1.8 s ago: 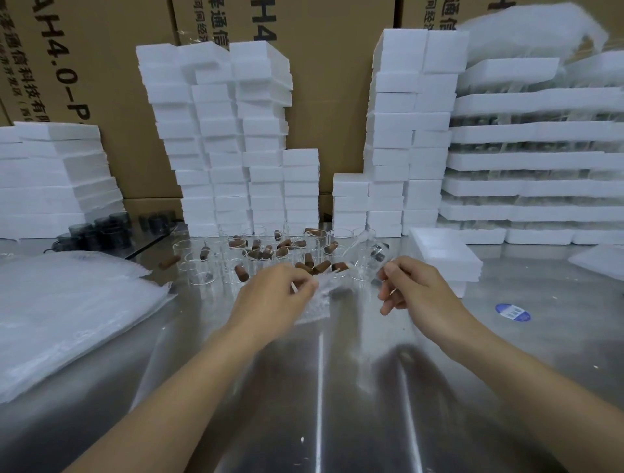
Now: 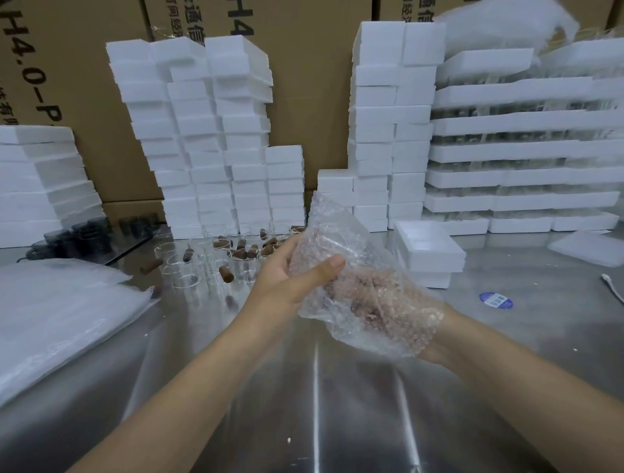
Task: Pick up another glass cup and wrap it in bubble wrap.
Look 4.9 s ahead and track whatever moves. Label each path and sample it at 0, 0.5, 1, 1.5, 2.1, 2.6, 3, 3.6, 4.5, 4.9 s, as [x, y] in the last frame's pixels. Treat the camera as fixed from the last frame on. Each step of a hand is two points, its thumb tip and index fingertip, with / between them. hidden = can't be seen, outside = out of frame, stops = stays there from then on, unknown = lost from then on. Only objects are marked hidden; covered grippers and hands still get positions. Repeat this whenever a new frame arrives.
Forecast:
glass cup with wooden handle: [336, 256] [339, 252] [331, 260] [301, 268] [296, 261] [314, 275] [324, 281] [322, 277] [325, 288] [320, 283]
bubble wrap bag: [361, 283] [363, 291] [361, 293] [319, 278] [316, 255] [334, 262] [342, 274] [342, 274] [338, 284] [337, 275]
left hand: [344, 261]/[328, 233] [342, 257]/[331, 235] [333, 251]/[333, 245] [290, 237]/[291, 244] [281, 230]/[276, 233] [336, 271]/[326, 250] [344, 277]/[335, 257] [330, 253]/[336, 258] [345, 262]/[339, 254] [339, 253]/[333, 248]

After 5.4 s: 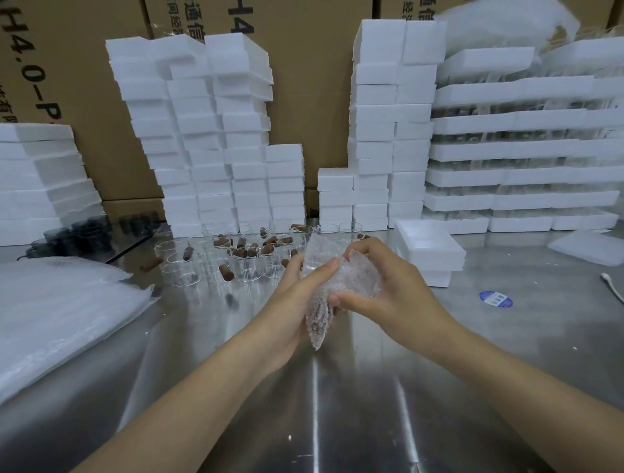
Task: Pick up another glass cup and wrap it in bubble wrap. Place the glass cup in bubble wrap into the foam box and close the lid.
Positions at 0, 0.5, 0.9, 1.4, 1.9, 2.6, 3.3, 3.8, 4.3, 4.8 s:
glass cup with wooden handle: [322, 291] [319, 291] [317, 296] [309, 296] [313, 303] [312, 300] [323, 296] [322, 279] [278, 229] [310, 258]
bubble wrap bag: [333, 283] [330, 288] [327, 294] [319, 295] [314, 308] [313, 305] [323, 299] [328, 279] [281, 226] [314, 257]
white foam box base: [431, 245] [431, 245] [431, 245] [431, 245] [431, 245] [431, 245] [431, 245] [412, 241] [373, 219] [336, 313]
left hand: [343, 259]/[333, 240] [331, 258]/[334, 258] [328, 260]/[342, 271] [321, 257]/[334, 281] [329, 265]/[340, 274] [321, 257]/[338, 276] [327, 259]/[350, 273] [339, 284]/[322, 258] [300, 230]/[272, 216] [330, 277]/[307, 239]
right hand: [328, 296]/[344, 259] [338, 287]/[339, 262] [333, 285]/[343, 264] [334, 294]/[322, 272] [334, 304]/[331, 316] [328, 320]/[312, 299] [336, 315]/[323, 295] [404, 260]/[407, 234] [403, 257]/[407, 251] [361, 309]/[392, 311]

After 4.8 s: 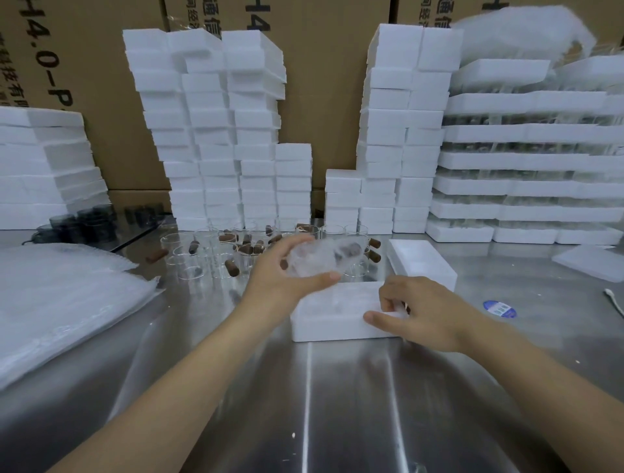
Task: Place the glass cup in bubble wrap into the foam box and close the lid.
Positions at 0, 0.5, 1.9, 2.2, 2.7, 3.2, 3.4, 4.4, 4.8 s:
glass cup with wooden handle: [320, 258] [332, 292] [339, 296] [339, 296] [339, 296] [339, 296] [339, 296] hidden hidden
bubble wrap bag: [324, 257] [332, 291] [336, 295] [336, 295] [336, 295] [336, 295] [336, 295] hidden hidden
white foam box base: [343, 314] [352, 315] [356, 321] stops
white foam box lid: [422, 262] [422, 262] [424, 210] [359, 221] [372, 224] [352, 248] [357, 247] [358, 292] [359, 292]
left hand: [338, 278]/[317, 239] [343, 305]/[331, 267] [306, 259]/[310, 257] [293, 252]/[303, 253] [297, 285]/[305, 277] [320, 272]/[302, 205] [320, 276]/[302, 211] [318, 322]/[315, 258] [317, 322]/[314, 258]
right hand: [367, 311]/[397, 315] [367, 313]/[394, 315] [423, 243]/[421, 236] [407, 230]/[397, 231] [417, 233]/[410, 230] [400, 243]/[406, 246] [406, 248]/[410, 248] [385, 268]/[384, 276] [386, 265]/[381, 277]

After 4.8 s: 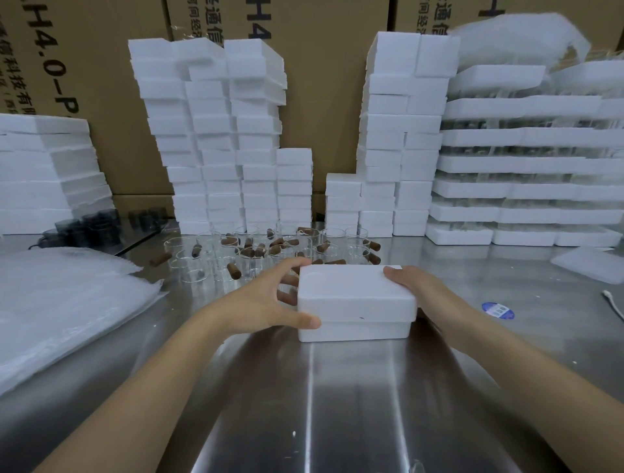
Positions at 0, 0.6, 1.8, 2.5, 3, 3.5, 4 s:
white foam box base: [355, 331] [351, 326] [352, 331] [348, 332] [355, 331] [352, 331] [359, 293]
white foam box lid: [356, 293] [355, 293] [350, 293] [350, 294] [350, 294] [350, 293] [360, 267]
left hand: [317, 324]/[314, 261] [315, 334]/[312, 265] [309, 327]/[307, 266] [308, 327]/[307, 267] [309, 329]/[307, 267] [312, 331]/[307, 267] [319, 263]/[301, 226]
right hand: [385, 267]/[381, 280] [391, 271]/[379, 259] [390, 261]/[375, 264] [392, 321]/[379, 270] [393, 336]/[377, 267] [392, 334]/[375, 267] [397, 307]/[385, 254]

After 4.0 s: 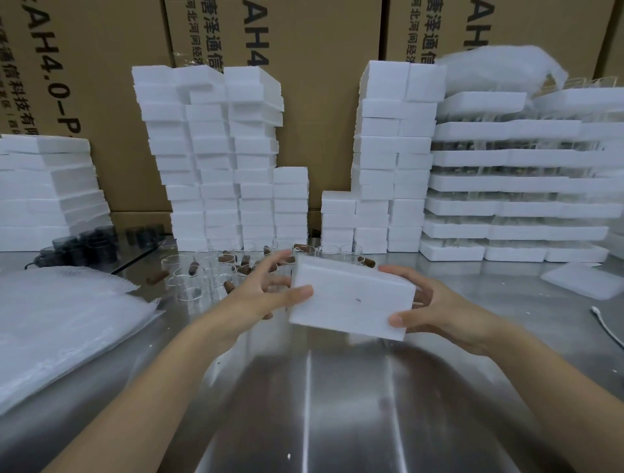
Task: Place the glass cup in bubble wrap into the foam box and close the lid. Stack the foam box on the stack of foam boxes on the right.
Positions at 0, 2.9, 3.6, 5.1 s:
white foam box base: [349, 318] hidden [338, 196] [338, 196]
white foam box lid: [354, 286] hidden [339, 176] [339, 176]

